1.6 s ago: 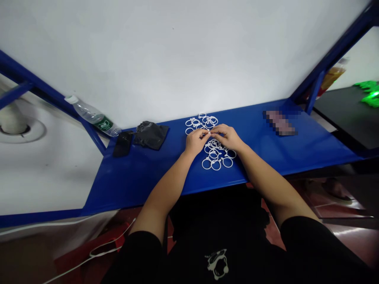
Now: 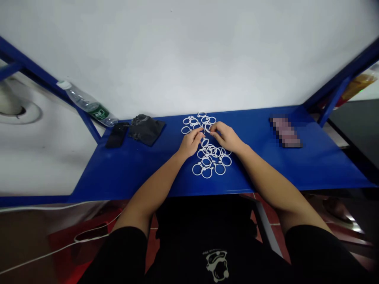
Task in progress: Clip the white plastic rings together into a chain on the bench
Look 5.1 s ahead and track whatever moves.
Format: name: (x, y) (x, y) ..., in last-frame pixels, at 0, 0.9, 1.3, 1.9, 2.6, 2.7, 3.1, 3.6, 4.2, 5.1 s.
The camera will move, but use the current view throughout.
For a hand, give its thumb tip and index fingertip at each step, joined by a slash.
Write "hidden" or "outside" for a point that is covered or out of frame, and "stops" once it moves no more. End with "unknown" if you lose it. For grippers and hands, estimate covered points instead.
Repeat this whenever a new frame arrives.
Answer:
white plastic ring: (207, 128) (207, 136) (208, 137) (212, 136) (204, 146) (204, 146) (204, 146) hidden hidden hidden
white plastic ring: (186, 130) (186, 130) (186, 130) (190, 130) (197, 132) (204, 135) (206, 136) (212, 144) hidden hidden
white plastic ring: hidden hidden hidden hidden hidden hidden hidden hidden (198, 131) (203, 137)
left hand: (201, 133)/(204, 129) (206, 136)/(206, 136) (205, 136)/(206, 138) (193, 131)/(196, 129) (198, 131)/(200, 130) (203, 134)/(204, 133) (205, 137)/(205, 138) (206, 138)/(207, 138) (200, 135)/(196, 136) (201, 138)/(201, 137)
right hand: (211, 133)/(211, 135) (207, 138)/(203, 136) (207, 136)/(206, 137) (211, 134)/(210, 135) (208, 137)/(205, 134) (207, 137)/(204, 136) (207, 138)/(204, 140) (215, 132)/(211, 131) (211, 135)/(208, 132) (208, 138)/(204, 137)

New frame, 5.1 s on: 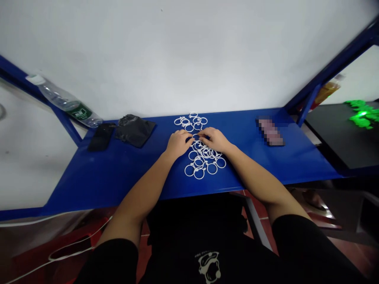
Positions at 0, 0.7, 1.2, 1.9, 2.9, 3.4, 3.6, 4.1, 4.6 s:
white plastic ring: (195, 137) (197, 135) (198, 137) (204, 144) hidden hidden hidden hidden hidden
white plastic ring: hidden hidden hidden (198, 126) (197, 128) (197, 134) (198, 134) (199, 132) (203, 143)
left hand: (193, 138)/(193, 137) (196, 135)/(196, 135) (196, 136)/(196, 138) (205, 148)/(202, 149) (194, 134)/(190, 129) (197, 136)/(197, 136) (197, 136)/(196, 138) (195, 135)/(198, 137) (199, 141)/(203, 142)
right hand: (200, 138)/(196, 137) (199, 137)/(196, 137) (199, 137)/(197, 138) (206, 132)/(198, 125) (202, 130)/(199, 128) (198, 135)/(198, 134) (198, 136)/(198, 137) (197, 136)/(199, 136) (200, 125)/(198, 120)

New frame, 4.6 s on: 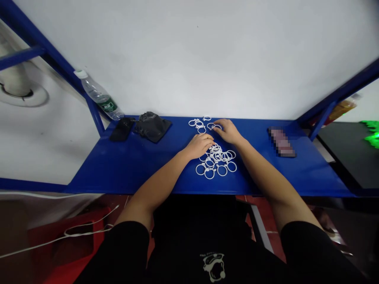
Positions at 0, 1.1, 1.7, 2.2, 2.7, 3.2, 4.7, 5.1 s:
white plastic ring: hidden (215, 131) (211, 137) (212, 143) (215, 145) (215, 145) hidden hidden
white plastic ring: hidden (222, 134) (222, 133) (222, 133) (218, 134) (218, 131) (211, 139) (213, 142)
left hand: (211, 143)/(214, 145) (208, 135)/(211, 131) (209, 137)/(210, 138) (208, 136)/(209, 139) (211, 143)/(211, 146) (211, 143)/(212, 142) (210, 138)/(209, 140) (210, 138)/(210, 138)
right hand: (213, 128)/(211, 124) (217, 133)/(215, 128) (211, 137)/(211, 139) (211, 141)/(212, 143) (225, 137)/(218, 133) (223, 135)/(219, 125) (213, 138)/(210, 139) (216, 140)/(213, 142)

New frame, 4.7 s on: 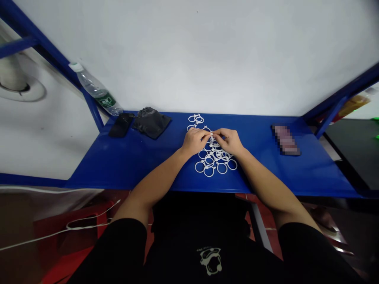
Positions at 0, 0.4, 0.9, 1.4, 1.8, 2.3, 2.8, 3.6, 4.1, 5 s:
white plastic ring: (206, 130) (206, 130) (207, 134) (213, 135) (212, 134) (211, 134) (209, 139) hidden hidden hidden
white plastic ring: (191, 129) (191, 129) (191, 129) (191, 129) (191, 129) (191, 129) (192, 127) (206, 136) (213, 133) (206, 137)
left hand: (211, 134)/(209, 137) (210, 134)/(210, 135) (207, 139)/(206, 139) (211, 137)/(212, 134) (209, 134)/(211, 133) (210, 134)/(210, 135) (195, 131)/(194, 126) (208, 131)/(209, 137) (210, 135)/(212, 133) (202, 132)/(200, 125)
right hand: (213, 135)/(210, 136) (216, 137)/(213, 138) (216, 133)/(214, 132) (213, 132)/(210, 129) (212, 134)/(210, 133) (212, 134)/(209, 135) (214, 135)/(210, 134) (208, 143)/(205, 132) (212, 136)/(211, 134) (208, 140)/(208, 138)

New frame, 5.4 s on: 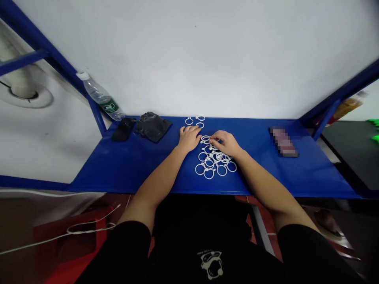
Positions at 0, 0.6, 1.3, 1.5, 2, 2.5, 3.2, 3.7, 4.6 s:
white plastic ring: (200, 125) (212, 135) (215, 138) (215, 138) hidden hidden hidden hidden hidden
white plastic ring: (200, 118) (200, 118) (200, 118) (200, 118) (197, 118) (208, 124) (207, 135) (206, 139) hidden
white plastic ring: (189, 121) (189, 121) (189, 121) (189, 121) (189, 121) (189, 126) (185, 128) (188, 125) (210, 137)
left hand: (201, 134)/(203, 130) (213, 137)/(212, 135) (210, 136)/(210, 137) (211, 137)/(211, 138) (205, 133)/(205, 136) (200, 131)/(201, 131) (206, 133)/(207, 134) (196, 130)/(196, 127) (208, 141)/(210, 133)
right hand: (209, 140)/(209, 140) (212, 137)/(210, 135) (218, 128)/(217, 130) (208, 120)/(206, 118) (196, 123)/(193, 120) (210, 127)/(205, 123) (206, 134)/(208, 134) (210, 135)/(210, 136) (211, 132)/(210, 133)

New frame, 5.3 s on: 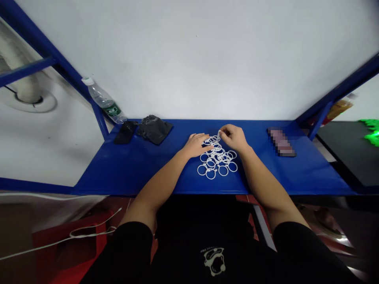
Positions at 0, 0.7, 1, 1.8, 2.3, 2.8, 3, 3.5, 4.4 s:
white plastic ring: hidden hidden hidden (212, 137) (208, 135) (214, 129) (224, 128) stops
white plastic ring: hidden hidden hidden hidden hidden hidden (223, 140) (223, 140) (208, 141)
left hand: (212, 146)/(211, 138) (211, 145)/(210, 142) (210, 144)/(210, 141) (208, 136)/(209, 134) (206, 135)/(206, 135) (205, 137)/(208, 130) (208, 141)/(211, 137) (210, 143)/(214, 142) (204, 139)/(206, 139)
right hand: (220, 132)/(219, 133) (213, 137)/(211, 136) (212, 140)/(210, 138) (213, 134)/(211, 134) (209, 137)/(208, 136) (216, 131)/(216, 132) (223, 129)/(223, 129) (222, 139)/(222, 139) (208, 141)/(207, 143)

